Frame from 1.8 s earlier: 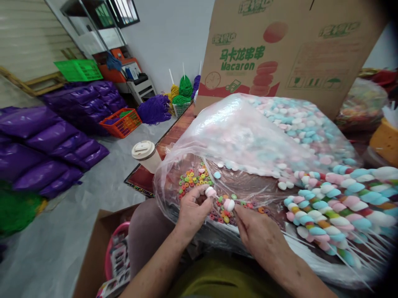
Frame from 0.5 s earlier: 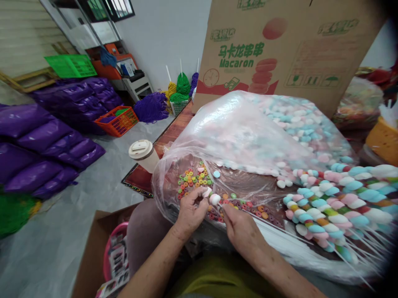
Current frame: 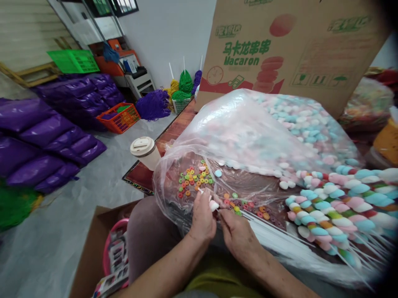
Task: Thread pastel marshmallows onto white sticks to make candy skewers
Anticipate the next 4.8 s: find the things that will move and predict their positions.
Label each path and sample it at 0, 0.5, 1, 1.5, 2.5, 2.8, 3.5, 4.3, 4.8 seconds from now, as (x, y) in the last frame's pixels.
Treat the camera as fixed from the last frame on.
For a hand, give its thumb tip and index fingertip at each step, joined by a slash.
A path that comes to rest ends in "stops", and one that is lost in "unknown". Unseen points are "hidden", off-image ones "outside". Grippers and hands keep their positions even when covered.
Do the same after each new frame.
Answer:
white stick with pink marshmallows: (217, 209) (246, 197) (226, 199) (224, 211) (226, 205) (223, 189) (233, 179) (232, 184) (237, 212)
pink and white marshmallow pair: (210, 199) (238, 191) (218, 194) (215, 207) (217, 198) (216, 183) (228, 171) (228, 172) (226, 203)
small pink marshmallow: (202, 168) (202, 168) (202, 168) (202, 168) (202, 168) (202, 168) (213, 185) (224, 196) (214, 191)
small blue marshmallow: (218, 173) (218, 173) (218, 173) (218, 173) (218, 173) (218, 173) (231, 186) (224, 200) (211, 188)
left hand: (209, 189)/(212, 197) (200, 169)/(200, 167) (202, 184)/(202, 182) (212, 203)/(211, 203) (210, 187)/(209, 189) (208, 173)/(209, 176) (216, 183)/(214, 183) (231, 204)/(226, 192) (217, 194)/(213, 185)
right hand: (222, 219)/(216, 225) (250, 201)/(250, 208) (232, 206)/(230, 213) (235, 219)/(230, 223) (232, 212)/(230, 217) (228, 193)/(224, 199) (232, 189)/(233, 192) (231, 197)/(228, 197) (247, 224)/(242, 229)

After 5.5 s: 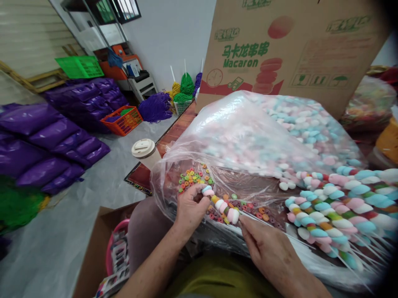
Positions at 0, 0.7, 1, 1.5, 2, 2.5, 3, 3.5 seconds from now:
white stick with pink marshmallows: (231, 214) (223, 211) (221, 210) (218, 214) (219, 211) (218, 210) (218, 211) (213, 204)
pink and white marshmallow pair: (221, 206) (215, 203) (212, 202) (210, 205) (210, 202) (210, 201) (210, 202) (205, 197)
small pink marshmallow: (209, 192) (207, 194) (205, 192) (201, 190) (197, 188) (202, 189) (201, 190) (200, 191)
small blue marshmallow: (206, 190) (205, 189) (202, 189) hidden hidden hidden hidden (197, 188)
left hand: (209, 197)/(210, 188) (202, 189)/(203, 187) (202, 181)/(209, 186) (198, 174)/(197, 185) (190, 174)/(199, 182) (199, 177)/(205, 183) (206, 182)/(207, 190) (185, 175)/(204, 178)
right hand: (244, 228)/(240, 233) (233, 222)/(230, 228) (230, 223)/(227, 228) (231, 225)/(226, 232) (229, 222)/(225, 228) (227, 221)/(225, 228) (229, 222)/(225, 227) (220, 213)/(216, 221)

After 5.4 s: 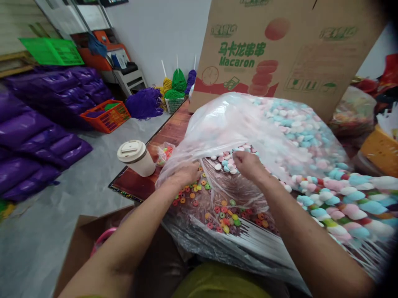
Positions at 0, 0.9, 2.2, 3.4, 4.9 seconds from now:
white stick with blue and white marshmallows: hidden hidden (217, 205) (228, 190) (220, 217)
blue and white marshmallow pair: hidden hidden hidden (220, 198) (207, 205)
left hand: (200, 172)/(200, 169) (199, 213)/(199, 210) (204, 201)/(198, 199) (216, 204)/(220, 195) (210, 207)/(205, 201)
right hand: (235, 156)/(233, 159) (285, 234)/(284, 240) (225, 216)/(213, 210) (227, 198)/(226, 202) (228, 227)/(217, 223)

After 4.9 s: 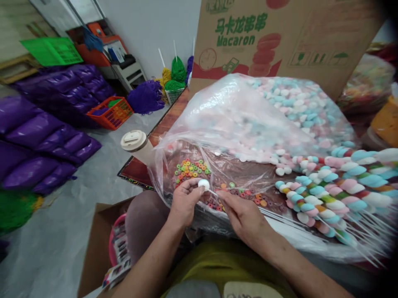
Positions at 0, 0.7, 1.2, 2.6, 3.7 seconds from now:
white stick with blue and white marshmallows: (216, 195) (214, 191) (216, 191) (217, 193) (226, 189)
blue and white marshmallow pair: (203, 185) (209, 187) (215, 190) (217, 193) (226, 189)
yellow candy ring: hidden hidden hidden (202, 183) (212, 179)
left hand: (205, 186)/(202, 181) (209, 192)/(210, 186) (211, 195)/(211, 182) (197, 179)/(200, 181) (201, 182)/(202, 182)
right hand: (223, 202)/(213, 199) (225, 202)/(215, 194) (228, 200)/(221, 199) (225, 200)/(222, 206) (232, 196)/(231, 202)

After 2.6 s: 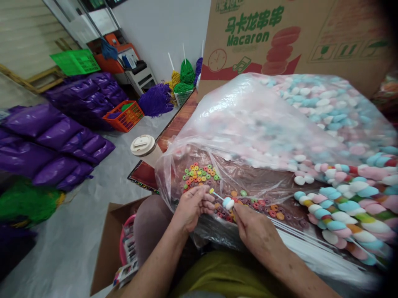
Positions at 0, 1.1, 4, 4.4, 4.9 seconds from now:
white stick with blue and white marshmallows: (228, 203) (238, 199) hidden (228, 183) (240, 195)
blue and white marshmallow pair: (228, 203) (238, 199) hidden (228, 183) (241, 195)
white marshmallow pair: hidden hidden (225, 193) (226, 196) (214, 186)
yellow candy ring: (211, 191) (222, 187) hidden (225, 177) (236, 190)
left hand: (207, 188)/(209, 190) (210, 190)/(211, 190) (234, 199)/(232, 190) (226, 192)/(230, 186) (220, 192)/(217, 182)
right hand: (237, 212)/(234, 218) (245, 207)/(243, 214) unknown

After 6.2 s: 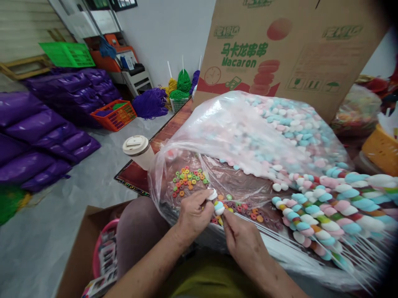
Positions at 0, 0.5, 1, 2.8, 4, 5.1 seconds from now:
left hand: (209, 205)/(216, 194) (211, 209)/(215, 200) (212, 190)/(217, 195) unknown
right hand: (226, 219)/(221, 224) (227, 219)/(222, 225) (220, 218)/(216, 223) (230, 213)/(226, 218) (226, 213)/(223, 220) (232, 213)/(223, 204)

